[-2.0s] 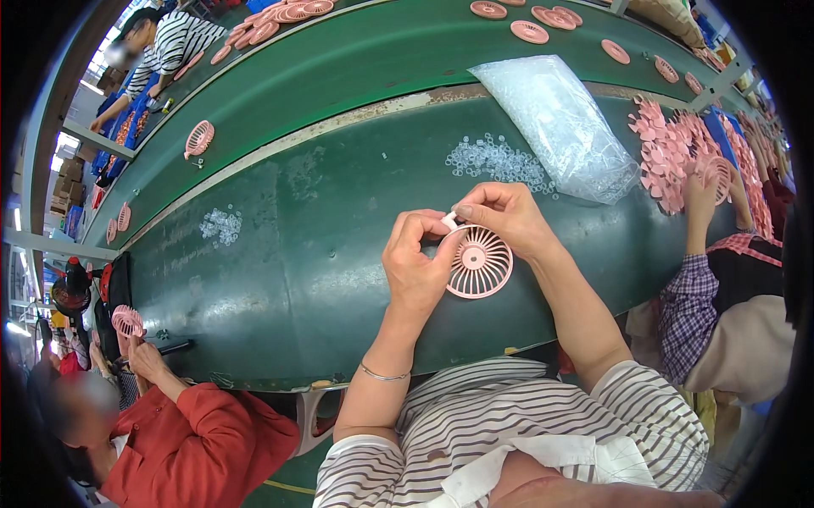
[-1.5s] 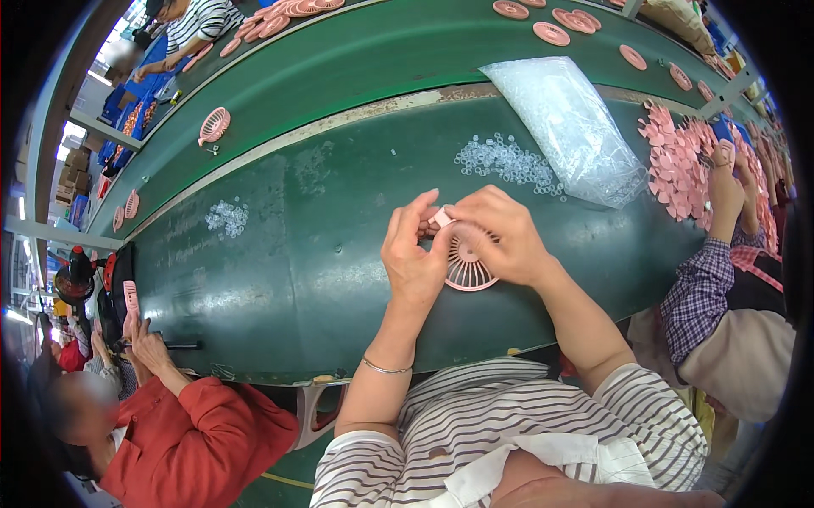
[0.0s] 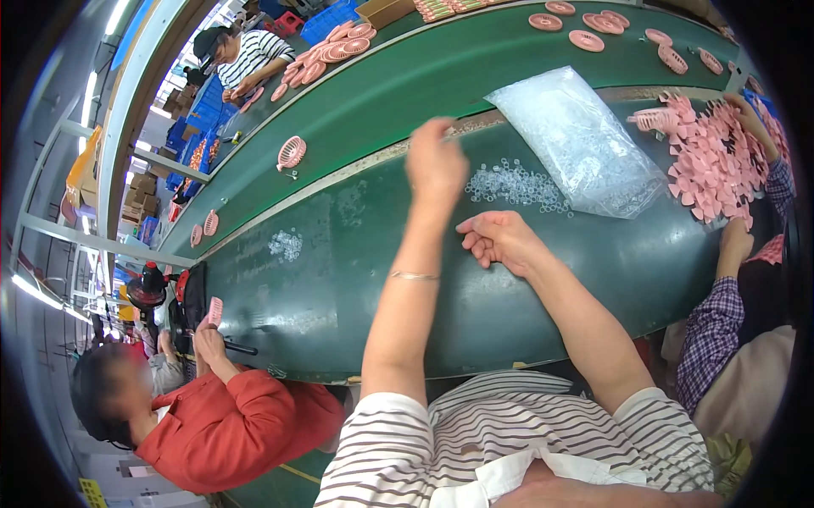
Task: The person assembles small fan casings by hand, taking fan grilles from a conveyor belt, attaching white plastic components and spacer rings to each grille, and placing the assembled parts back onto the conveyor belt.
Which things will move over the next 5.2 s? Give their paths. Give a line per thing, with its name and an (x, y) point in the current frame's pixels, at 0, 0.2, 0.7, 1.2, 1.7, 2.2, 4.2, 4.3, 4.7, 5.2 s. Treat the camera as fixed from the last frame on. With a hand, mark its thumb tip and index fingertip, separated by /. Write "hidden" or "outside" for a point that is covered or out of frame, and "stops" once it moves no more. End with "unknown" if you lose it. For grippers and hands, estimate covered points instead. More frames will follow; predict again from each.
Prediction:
pink round fan grille: (291, 152) (291, 152) (291, 152) (291, 152) (291, 152) (330, 122) (464, 251) (464, 252) (464, 268) (460, 266)
left hand: (450, 142)/(446, 126) (418, 193)/(411, 172) (466, 201)/(468, 197) (477, 211)/(478, 210) (481, 212)/(482, 202) (324, 129)/(313, 142) (469, 232)/(450, 223) (469, 233)/(451, 224) (477, 245)/(459, 231) (476, 243)/(458, 228)
right hand: (472, 224)/(463, 233) (473, 230)/(465, 237) (483, 216)/(482, 204) (490, 211)/(488, 210) (499, 210)/(498, 210) (489, 228)/(491, 228) (487, 207)/(488, 207) (488, 207)/(488, 207) (479, 219)/(479, 220) (477, 226)/(476, 226)

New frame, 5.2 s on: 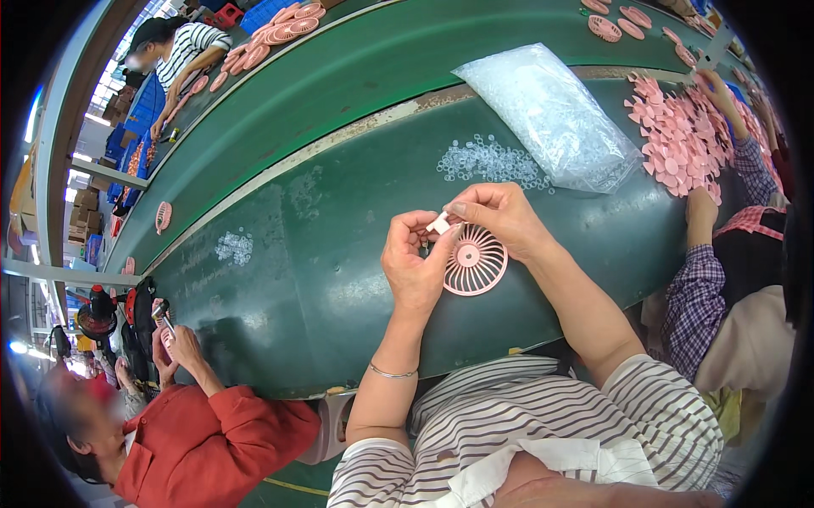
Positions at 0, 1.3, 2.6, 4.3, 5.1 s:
pink round fan grille: (469, 258) (649, 138) (659, 126) hidden hidden
left hand: (454, 230)/(432, 215) (547, 79)/(530, 69) (427, 189)/(428, 190) (428, 197)/(428, 190) (437, 196)/(436, 196)
right hand: (455, 211)/(452, 211) (448, 212)/(442, 198) unknown

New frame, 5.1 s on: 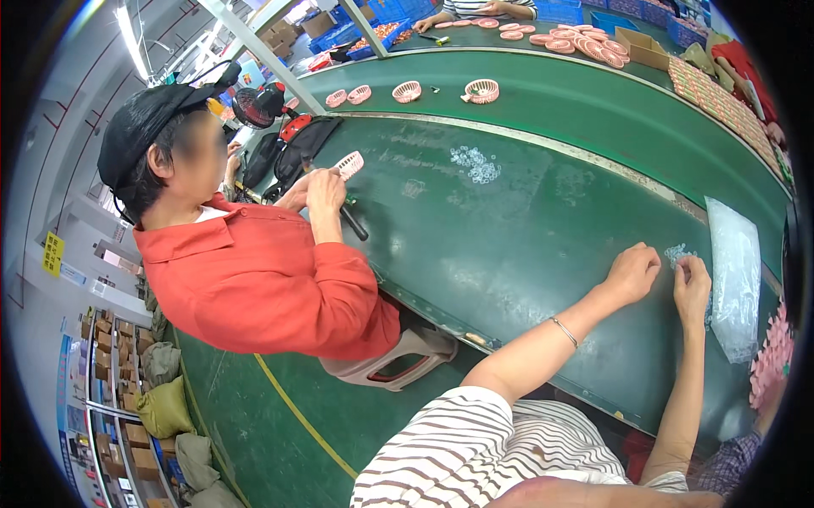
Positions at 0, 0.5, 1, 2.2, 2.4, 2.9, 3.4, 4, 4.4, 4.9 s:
pink fan grille with green circuit board: (481, 91) (481, 91) (481, 91) (481, 91) (551, 94) (701, 299) (691, 317) (686, 314) (685, 311) (686, 306)
left hand: (655, 267)/(653, 266) (658, 266)/(657, 266) (651, 269)/(652, 266) (502, 99)/(486, 108) (517, 99)/(503, 100) (648, 275)/(656, 252) (655, 293)/(657, 275) stops
right hand: (682, 266)/(683, 265) (679, 283)/(680, 277) (676, 284)/(678, 280) (642, 303)/(642, 299) (642, 308)/(643, 302) (677, 277)/(677, 272) (666, 284)/(666, 279) (662, 284)/(661, 281) (665, 283)/(664, 280) (669, 282)/(668, 278)

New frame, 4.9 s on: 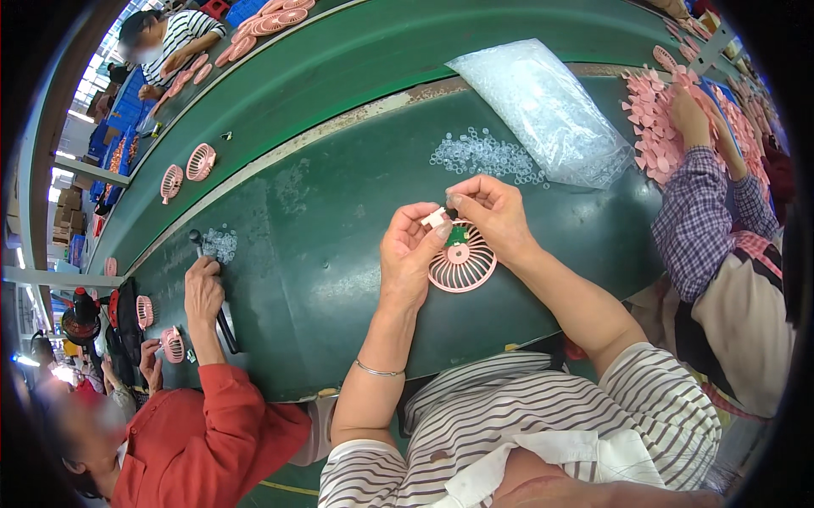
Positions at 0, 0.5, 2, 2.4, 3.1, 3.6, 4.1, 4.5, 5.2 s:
pink fan grille with green circuit board: (459, 255) (461, 248) (460, 263) (469, 245) (470, 251) (444, 243) (516, 82) (612, 107) (612, 107)
pink round fan grille: (201, 163) (201, 163) (201, 163) (201, 163) (201, 163) (201, 163) (201, 163) (287, 98) (416, 210)
left hand: (446, 225)/(435, 207) (447, 219)/(434, 202) (439, 237)/(420, 212) (441, 216)/(432, 193) (451, 222)/(444, 201) (413, 223)/(403, 203) (488, 71)/(481, 68) (303, 104)/(285, 96) (414, 178)/(406, 170)
right hand: (454, 199)/(451, 194) (453, 195)/(451, 189) (455, 229)/(440, 221) (460, 207)/(443, 205) (463, 207)/(469, 223) (487, 178)/(489, 178) (466, 206)/(470, 197) (481, 200)/(477, 190) (461, 172)/(465, 170)

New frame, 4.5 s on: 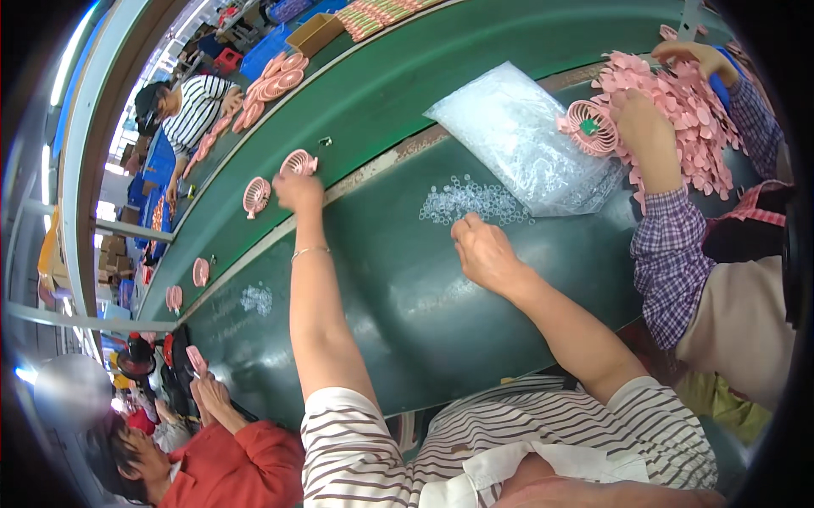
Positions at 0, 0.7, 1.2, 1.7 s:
pink round fan grille: (298, 165) (407, 264) (424, 289) (419, 290)
left hand: (311, 170)/(294, 164) (398, 240)/(392, 232) (417, 259)/(406, 241) (410, 253)/(398, 239)
right hand: (469, 247)/(464, 238) (447, 224)/(450, 221) (445, 243)/(448, 239) (449, 232)/(453, 229)

